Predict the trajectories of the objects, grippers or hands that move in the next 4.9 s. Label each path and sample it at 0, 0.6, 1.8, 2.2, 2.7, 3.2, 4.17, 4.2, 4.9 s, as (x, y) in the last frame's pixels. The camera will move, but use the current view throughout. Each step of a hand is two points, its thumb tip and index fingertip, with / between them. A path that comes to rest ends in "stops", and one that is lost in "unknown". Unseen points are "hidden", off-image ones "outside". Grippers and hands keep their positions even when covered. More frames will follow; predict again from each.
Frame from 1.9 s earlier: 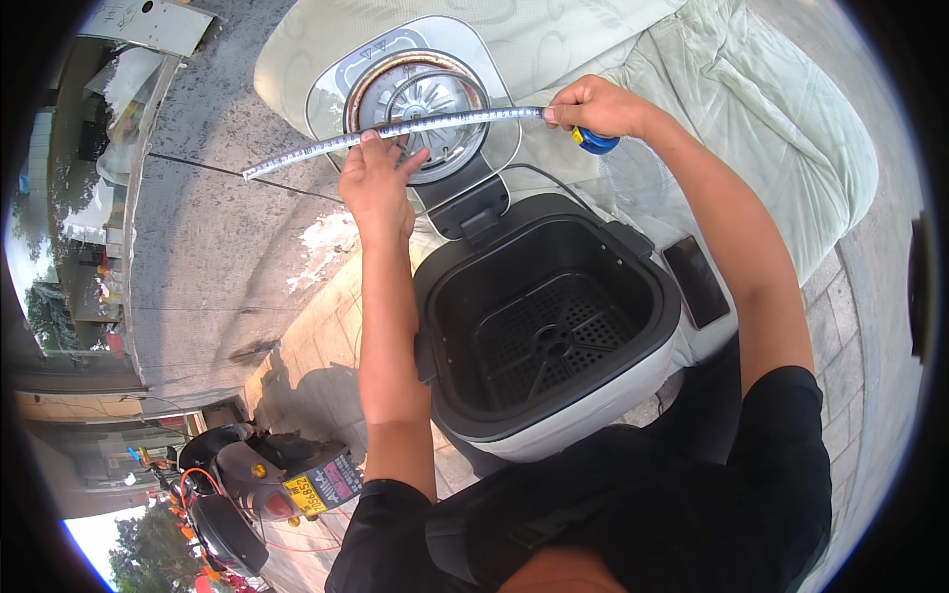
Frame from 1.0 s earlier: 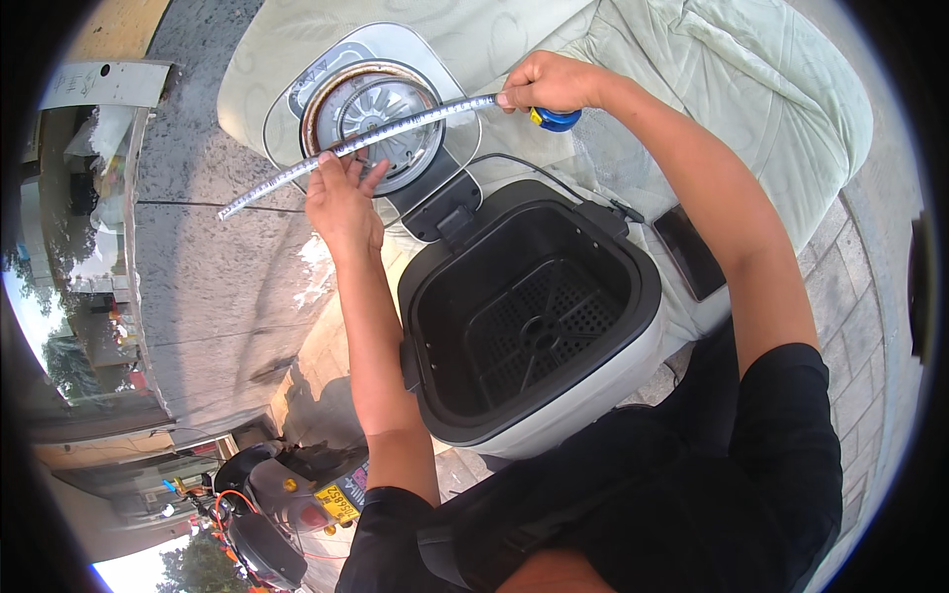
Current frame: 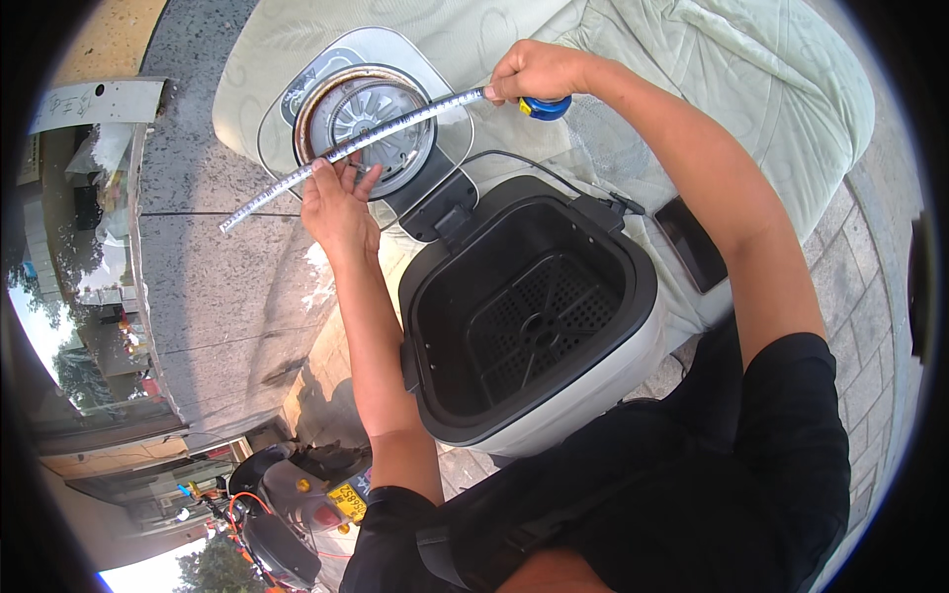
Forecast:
blue and yellow tape measure: (544, 105) (542, 103) (542, 103) (544, 103) (556, 106) (565, 105) (562, 108) (563, 106) (552, 106)
square glass lid with round hole: (372, 132) (371, 130) (371, 131) (373, 133) (384, 134) (399, 135) (391, 133) (393, 132) (380, 132)
left hand: (318, 162)/(337, 156) (316, 162)/(335, 153) (314, 163)/(334, 154) (319, 164)/(338, 157) (329, 162)/(353, 155) (340, 160)/(361, 152) (338, 160)/(356, 152) (337, 161)/(355, 152) (327, 161)/(343, 155)
right hand: (489, 94)/(501, 101) (485, 92)/(499, 97) (485, 92)/(500, 97) (487, 91)/(502, 98) (502, 94)/(517, 101) (517, 93)/(529, 101) (512, 94)/(525, 102) (511, 94)/(524, 101) (496, 94)/(512, 101)

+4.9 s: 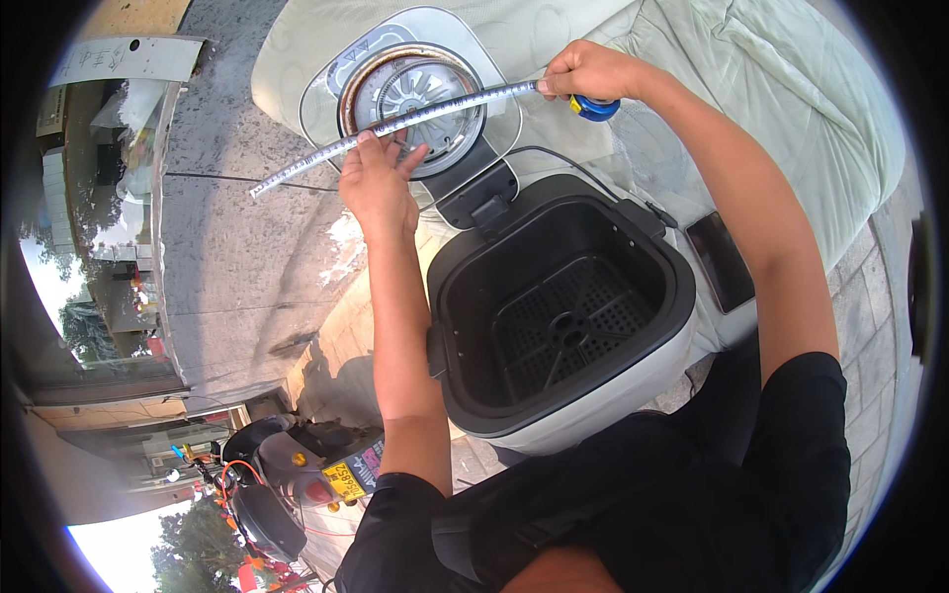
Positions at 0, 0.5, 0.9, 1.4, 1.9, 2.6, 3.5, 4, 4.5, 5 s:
blue and yellow tape measure: (595, 107) (591, 104) (591, 105) (589, 104) (598, 106) (601, 107) (601, 109) (602, 116) (593, 158) (589, 177)
left hand: (365, 134)/(381, 130) (361, 132)/(378, 129) (361, 133)/(380, 129) (361, 134)/(377, 131) (369, 133)/(385, 130) (372, 133)/(389, 129) (372, 133)/(389, 130) (372, 132)/(390, 128) (365, 124)/(383, 121) (397, 60)/(408, 69)
right hand: (540, 88)/(554, 98) (535, 87)/(548, 95) (536, 88)/(549, 96) (535, 87)/(546, 94) (544, 87)/(557, 95) (549, 89)/(561, 99) (548, 90)/(560, 99) (551, 94)/(562, 102) (547, 132)/(556, 146) (540, 152)/(552, 169)

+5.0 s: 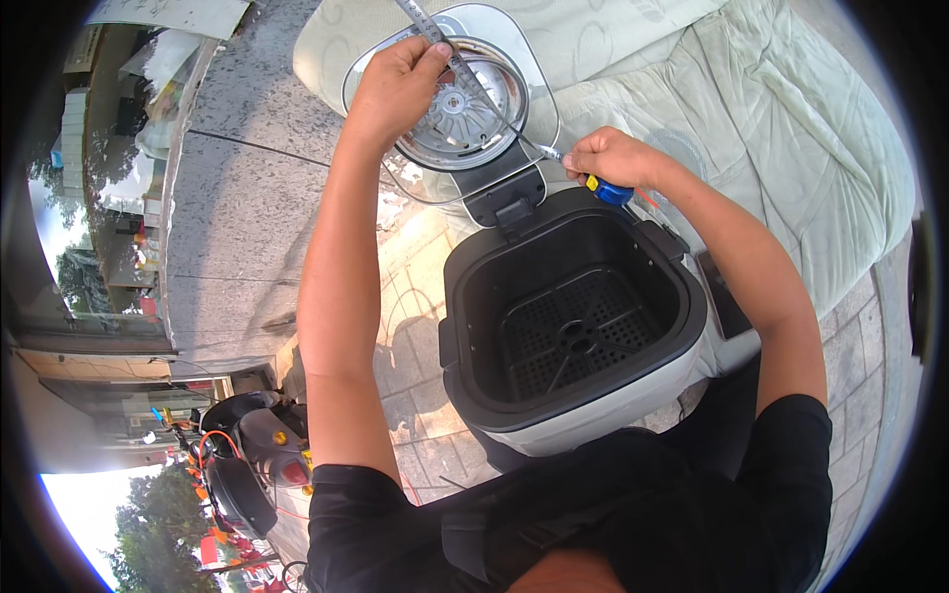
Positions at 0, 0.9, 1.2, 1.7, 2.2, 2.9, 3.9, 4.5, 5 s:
blue and yellow tape measure: (609, 190) (619, 178) (590, 202) (586, 193) (575, 182) (556, 171) (527, 144) stops
square glass lid with round hole: (449, 108) (456, 116) (446, 113) (438, 112) (426, 107) (410, 109) (414, 114) stops
left hand: (443, 49)/(451, 59) (409, 73)/(416, 83) (399, 80)/(403, 93) (377, 91)/(390, 99) (367, 90)/(377, 97) (341, 105)/(353, 108) (341, 112)/(356, 115) stops
right hand: (564, 160)/(573, 177) (578, 142)/(585, 161) (549, 167)/(562, 187) (542, 157)/(554, 177) (537, 147)/(550, 164) (517, 134)/(535, 133) (497, 112)/(509, 108) (498, 113)/(515, 108) (491, 112)/(510, 106)

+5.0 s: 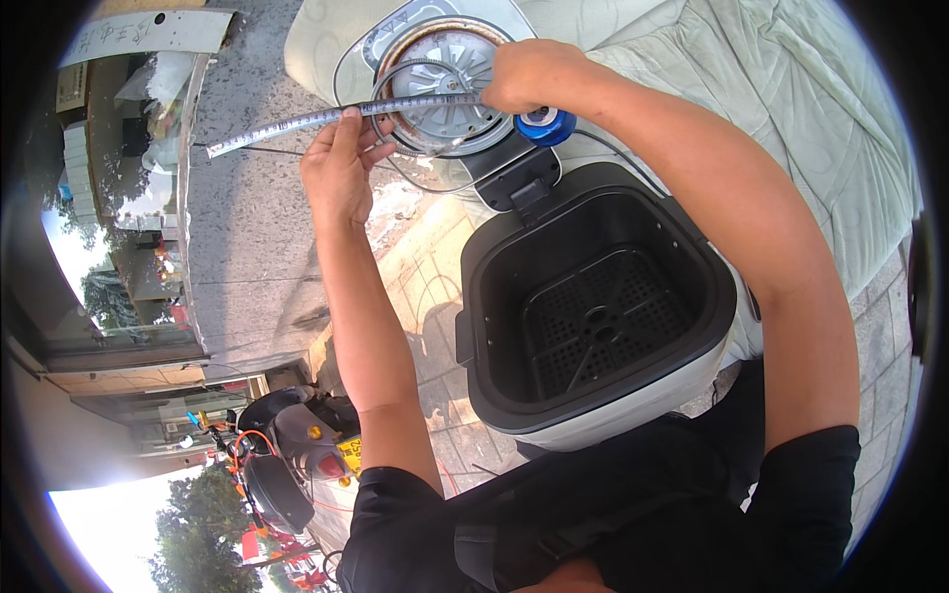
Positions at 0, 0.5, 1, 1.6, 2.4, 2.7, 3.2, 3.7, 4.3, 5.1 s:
blue and yellow tape measure: (544, 125) (548, 121) (551, 121) (551, 116) (542, 114) (539, 116) (537, 114) (547, 114) (543, 113) (695, 107)
square glass lid with round hole: (423, 105) (421, 106) (428, 104) (425, 109) (420, 109) (419, 108) (418, 109) (427, 109) (423, 109) (482, 93)
left hand: (351, 112)/(366, 113) (355, 114)/(364, 116) (364, 124)/(370, 125) (369, 134)/(372, 135) (366, 148)/(371, 140) (364, 150)/(369, 142) (364, 150)/(369, 142) (371, 150)/(374, 139) (369, 152)/(368, 140) (437, 126)/(417, 114)
right hand: (499, 95)/(519, 87) (520, 93)/(518, 87) (523, 90)/(520, 82) (528, 85)/(521, 76) (523, 85)/(512, 77) (518, 86)/(507, 78) (513, 85)/(503, 74) (522, 83)/(512, 74) (517, 81)/(507, 73) (646, 19)/(669, 71)

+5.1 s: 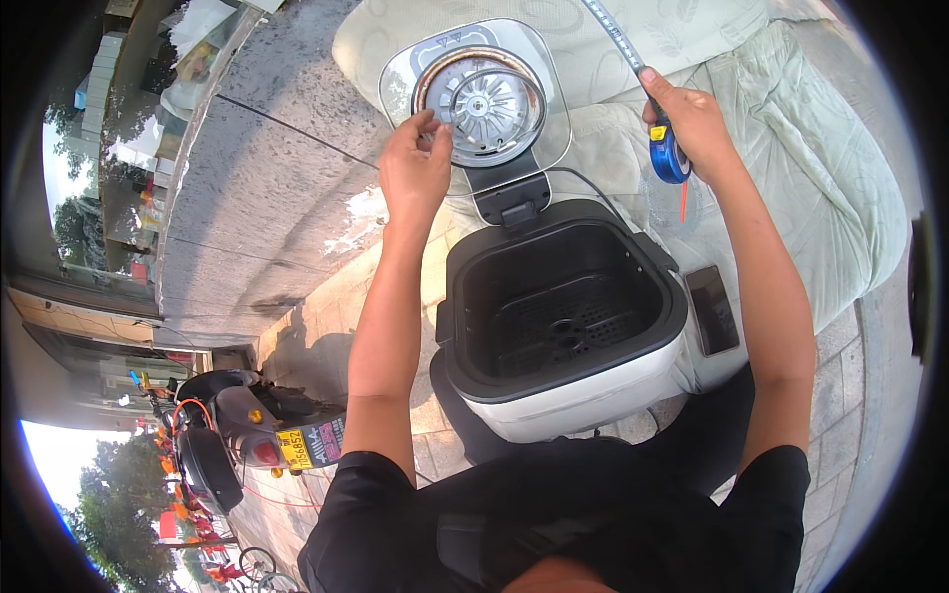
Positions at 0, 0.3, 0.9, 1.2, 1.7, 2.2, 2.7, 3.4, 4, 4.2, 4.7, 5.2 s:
blue and yellow tape measure: (669, 153) (718, 221) (717, 246) hidden hidden hidden hidden hidden hidden hidden hidden hidden
square glass lid with round hole: (491, 113) (486, 117) (500, 122) (511, 120) (506, 111) (503, 112) (509, 117) (504, 116) (492, 113) stops
left hand: (446, 130)/(430, 116) (446, 125)/(431, 114) (435, 193)/(429, 184) (451, 174)/(419, 158) (476, 135)/(421, 117) (472, 141)/(426, 128) (483, 146)/(443, 132) (480, 160)/(452, 144) (469, 161)/(443, 146) stops
right hand: (645, 79)/(654, 125) (716, 160)/(719, 193) (648, 141)/(654, 133) (543, 91)/(554, 85) (526, 77)/(540, 79) (526, 84)/(537, 82) (531, 83)/(545, 83) (533, 80)/(548, 85) (526, 81)/(536, 84) stops

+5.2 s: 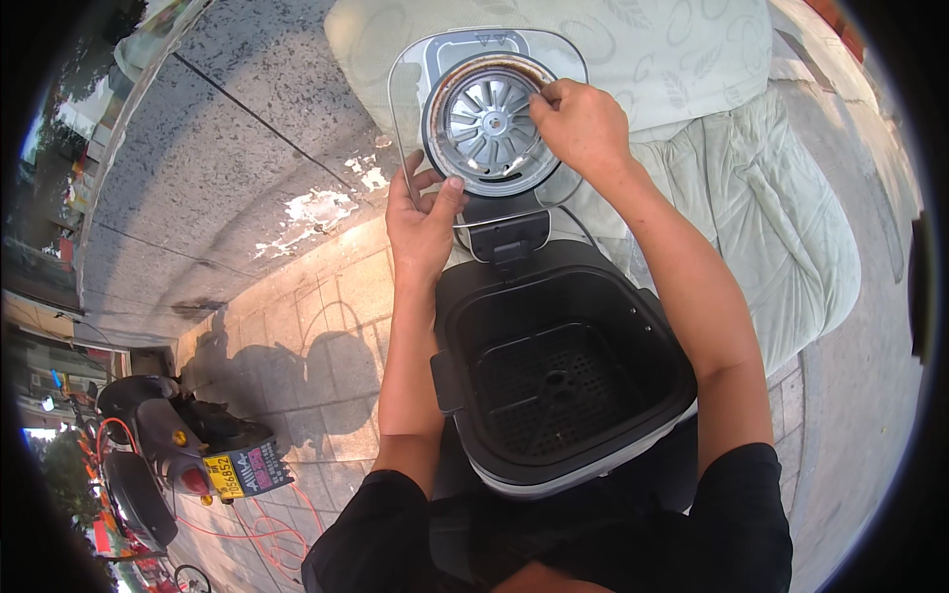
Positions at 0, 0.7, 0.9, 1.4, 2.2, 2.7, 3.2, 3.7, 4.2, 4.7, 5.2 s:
square glass lid with round hole: (489, 126) (488, 128) (489, 125) (489, 125) (491, 126) (489, 124) (488, 122) (509, 129) (520, 133) (514, 136) (508, 149)
right hand: (537, 98)/(548, 103) (534, 107)/(552, 117) (535, 106)/(554, 117) (533, 105)/(553, 113) (536, 112)/(555, 119) (538, 109)/(555, 118) (535, 109)/(552, 109) (553, 115)/(568, 117) (565, 118)/(579, 117) (560, 121)/(570, 117) (549, 127)/(557, 115)

